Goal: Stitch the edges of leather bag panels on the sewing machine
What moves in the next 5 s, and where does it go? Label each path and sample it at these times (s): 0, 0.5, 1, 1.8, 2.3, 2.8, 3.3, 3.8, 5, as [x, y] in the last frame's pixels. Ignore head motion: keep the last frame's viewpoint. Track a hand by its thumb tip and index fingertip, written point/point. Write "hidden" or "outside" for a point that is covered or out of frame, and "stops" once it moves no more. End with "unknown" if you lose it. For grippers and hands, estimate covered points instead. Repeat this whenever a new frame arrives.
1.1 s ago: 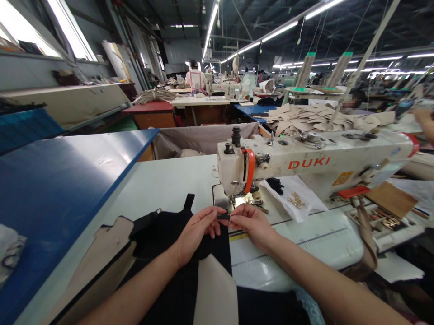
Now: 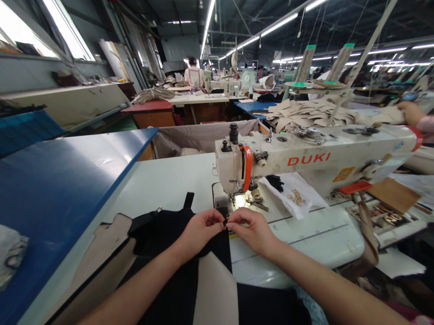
black and beige leather bag panel: [184, 276] [184, 276] [184, 276] [184, 276] [185, 274] [184, 274] [184, 272] [195, 265] [202, 269]
small black tab with gold D-ring: [225, 222] [225, 220] [226, 219] [227, 224] [225, 242] [229, 245] [213, 243] [227, 228] [227, 211]
left hand: [226, 226]/[223, 224] [226, 223]/[221, 220] [225, 223]/[218, 221] [219, 215]/[221, 214] [215, 211]/[211, 212] [217, 209]/[210, 212] [213, 201]/[211, 208] [217, 204]/[217, 205] [218, 209]/[226, 209]
right hand: [226, 225]/[229, 227] [226, 220]/[229, 223] [228, 223]/[231, 219] [232, 226]/[232, 227] [229, 242]/[231, 242] [231, 247]/[236, 247] [217, 245]/[219, 247] [228, 229]/[232, 232] unknown

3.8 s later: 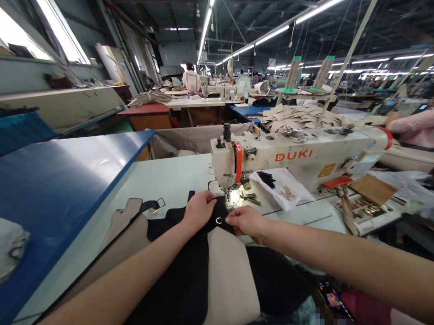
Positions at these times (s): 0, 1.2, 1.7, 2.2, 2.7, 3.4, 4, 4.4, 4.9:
black and beige leather bag panel: [191, 256] [199, 257] [199, 258] [200, 259] [200, 259] [202, 256] [201, 254] stops
small black tab with gold D-ring: [221, 220] [222, 206] [222, 208] [223, 208] [225, 208] hidden hidden hidden hidden
left hand: [213, 200]/[213, 201] [214, 204]/[221, 204] [217, 210]/[223, 206] [219, 208]/[224, 209] [223, 207]/[225, 213] stops

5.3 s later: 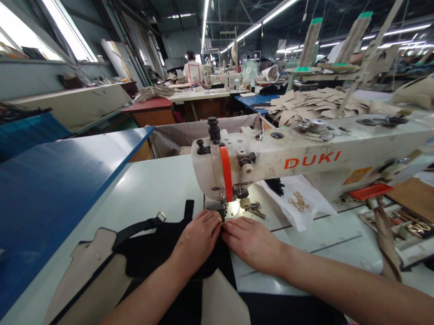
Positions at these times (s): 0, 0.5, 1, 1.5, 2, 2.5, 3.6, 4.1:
black and beige leather bag panel: [190, 286] [189, 291] [198, 267] [199, 264] [198, 267] [199, 275] [199, 271] [199, 269]
left hand: [220, 223]/[222, 227] [221, 223]/[223, 227] [224, 209]/[226, 214] [222, 206]/[225, 210] [223, 207]/[226, 211] [221, 220]/[227, 210] [220, 217]/[226, 212] [220, 216]/[225, 211]
right hand: [227, 243]/[223, 238] [227, 242]/[224, 237] [232, 226]/[229, 224] [233, 224]/[231, 224] [233, 223]/[231, 222] [233, 229]/[231, 227] [232, 228]/[232, 227] [232, 226]/[231, 225]

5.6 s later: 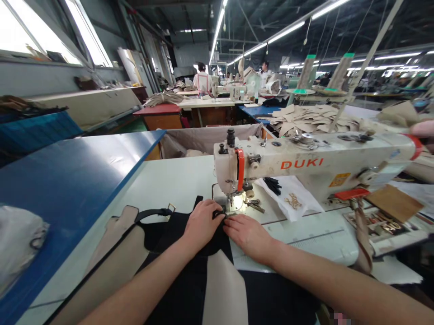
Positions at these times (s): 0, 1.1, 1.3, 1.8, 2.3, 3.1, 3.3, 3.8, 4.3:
black and beige leather bag panel: [193, 271] [191, 270] [192, 271] [198, 262] [207, 247] stops
left hand: [221, 213]/[222, 213] [218, 216]/[222, 220] [218, 216]/[222, 219] [223, 212]/[225, 217] [228, 203]/[230, 208] stops
right hand: [226, 234]/[223, 231] [225, 231]/[224, 228] [225, 231]/[223, 228] [229, 227]/[228, 225] [234, 216]/[235, 217] stops

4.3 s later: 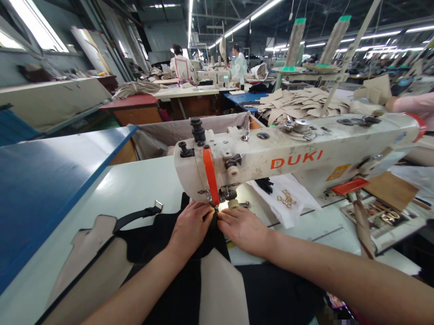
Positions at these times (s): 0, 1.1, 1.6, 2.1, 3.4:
black and beige leather bag panel: [186, 273] [187, 270] [187, 273] [165, 322] [190, 262]
left hand: [212, 209]/[215, 215] [211, 207]/[214, 211] [211, 208]/[214, 210] [204, 236]/[206, 236] [205, 217]/[206, 222]
right hand: [220, 229]/[221, 228] [220, 225]/[222, 225] [220, 225]/[222, 225] [211, 257]/[212, 254] [366, 206]/[367, 214]

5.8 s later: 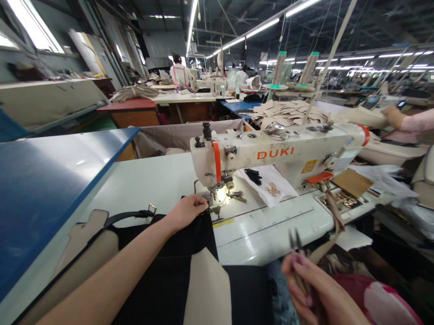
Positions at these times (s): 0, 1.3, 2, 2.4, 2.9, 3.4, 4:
metal thread snips: hidden [230, 217] [222, 212] [225, 212] [222, 213] [220, 212] [218, 211]

